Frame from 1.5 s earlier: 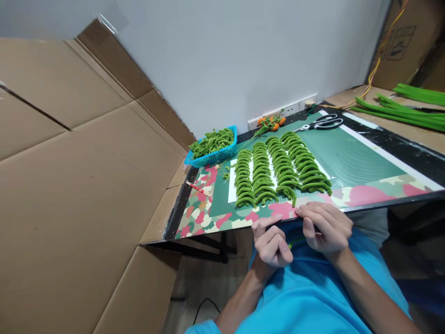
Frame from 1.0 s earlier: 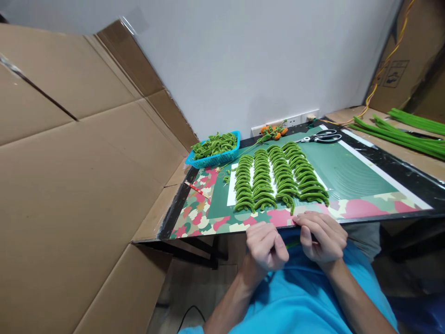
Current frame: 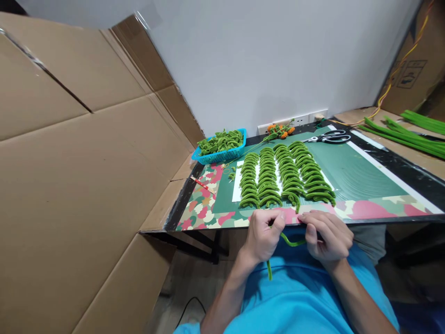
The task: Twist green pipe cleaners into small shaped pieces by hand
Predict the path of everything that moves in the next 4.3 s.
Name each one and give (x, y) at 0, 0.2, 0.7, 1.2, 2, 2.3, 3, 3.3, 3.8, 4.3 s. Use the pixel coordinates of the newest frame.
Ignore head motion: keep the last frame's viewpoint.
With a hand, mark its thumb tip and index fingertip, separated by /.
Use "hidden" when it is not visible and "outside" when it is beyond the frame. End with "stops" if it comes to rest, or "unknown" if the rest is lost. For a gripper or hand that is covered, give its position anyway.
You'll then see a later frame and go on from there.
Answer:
left hand: (287, 213)/(272, 232) (287, 212)/(274, 231) (288, 213)/(273, 234) (288, 214)/(273, 234) (293, 220)/(278, 239) (293, 220)/(276, 238) (293, 222)/(279, 240) (292, 226)/(281, 245) stops

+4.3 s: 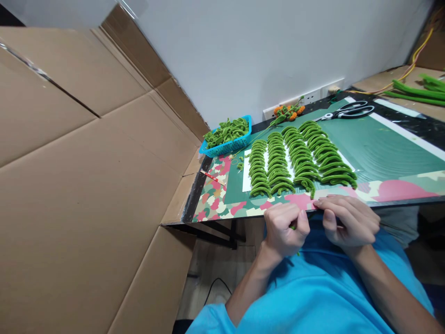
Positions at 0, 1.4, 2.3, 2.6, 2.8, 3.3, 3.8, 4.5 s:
green pipe cleaner: (294, 226) hidden (309, 224) (309, 224) (309, 224) (310, 223) (311, 222) hidden
left hand: (305, 211)/(293, 231) (304, 221)/(298, 238) (302, 225)/(297, 243) (303, 226)/(297, 244) (303, 226)/(297, 243) (305, 226)/(301, 243) (308, 228)/(303, 243) (314, 228)/(304, 245)

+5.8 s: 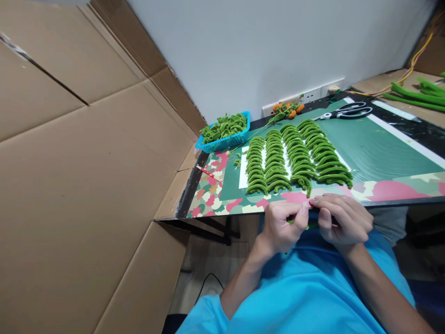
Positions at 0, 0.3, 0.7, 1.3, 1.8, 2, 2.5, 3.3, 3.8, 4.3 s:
green pipe cleaner: (291, 222) (293, 224) (295, 228) (294, 221) (293, 216) (297, 216) (300, 220) (302, 222) hidden hidden
left hand: (311, 209)/(292, 228) (313, 213)/(293, 229) (314, 215)/(298, 233) (310, 227)/(301, 242) (313, 205)/(294, 224) (317, 205)/(297, 224) (317, 208)/(299, 227) (314, 211)/(305, 228) (312, 221)/(304, 234) (312, 221)/(304, 236)

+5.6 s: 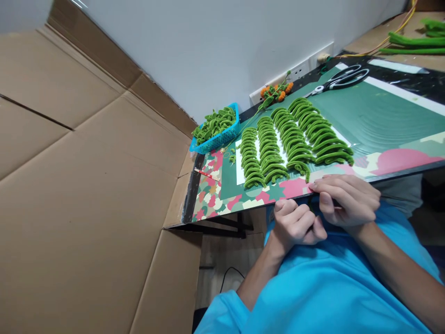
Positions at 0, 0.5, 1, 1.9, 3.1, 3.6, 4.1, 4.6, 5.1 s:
green pipe cleaner: hidden hidden (299, 215) (291, 214) (309, 229) (316, 217) (300, 200) stops
left hand: (318, 217)/(307, 227) (332, 234)/(316, 245) (306, 199)/(303, 217) (305, 200)/(293, 220) (314, 216)/(306, 231) (325, 227)/(308, 240) (315, 187)/(304, 209) (324, 187)/(314, 209) (325, 187)/(315, 209)

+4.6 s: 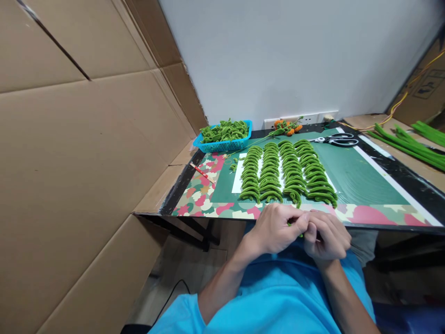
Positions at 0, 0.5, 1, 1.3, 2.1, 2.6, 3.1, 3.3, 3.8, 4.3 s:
green pipe cleaner: (291, 223) (292, 224) (293, 226) (294, 228) (295, 233) (295, 238) hidden hidden hidden hidden
left hand: (314, 217)/(299, 236) (314, 218)/(300, 236) (312, 219)/(300, 236) (312, 220)/(299, 237) (309, 222)/(299, 237) (308, 227)/(300, 239) (308, 231)/(296, 245) (308, 232)/(294, 247) (304, 237)/(292, 248) (304, 243)/(290, 251)

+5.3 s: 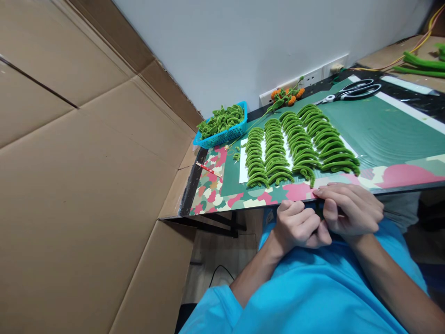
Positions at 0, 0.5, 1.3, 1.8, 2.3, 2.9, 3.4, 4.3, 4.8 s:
green pipe cleaner: hidden hidden hidden (317, 219) (318, 223) (320, 224) (325, 229) hidden hidden
left hand: (322, 222)/(311, 231) (324, 224)/(308, 230) (330, 234)/(315, 241) (324, 197)/(313, 216) (326, 200)/(315, 217) (326, 200)/(317, 215) (329, 204)/(318, 217) (323, 211)/(315, 223) (323, 212)/(314, 224)

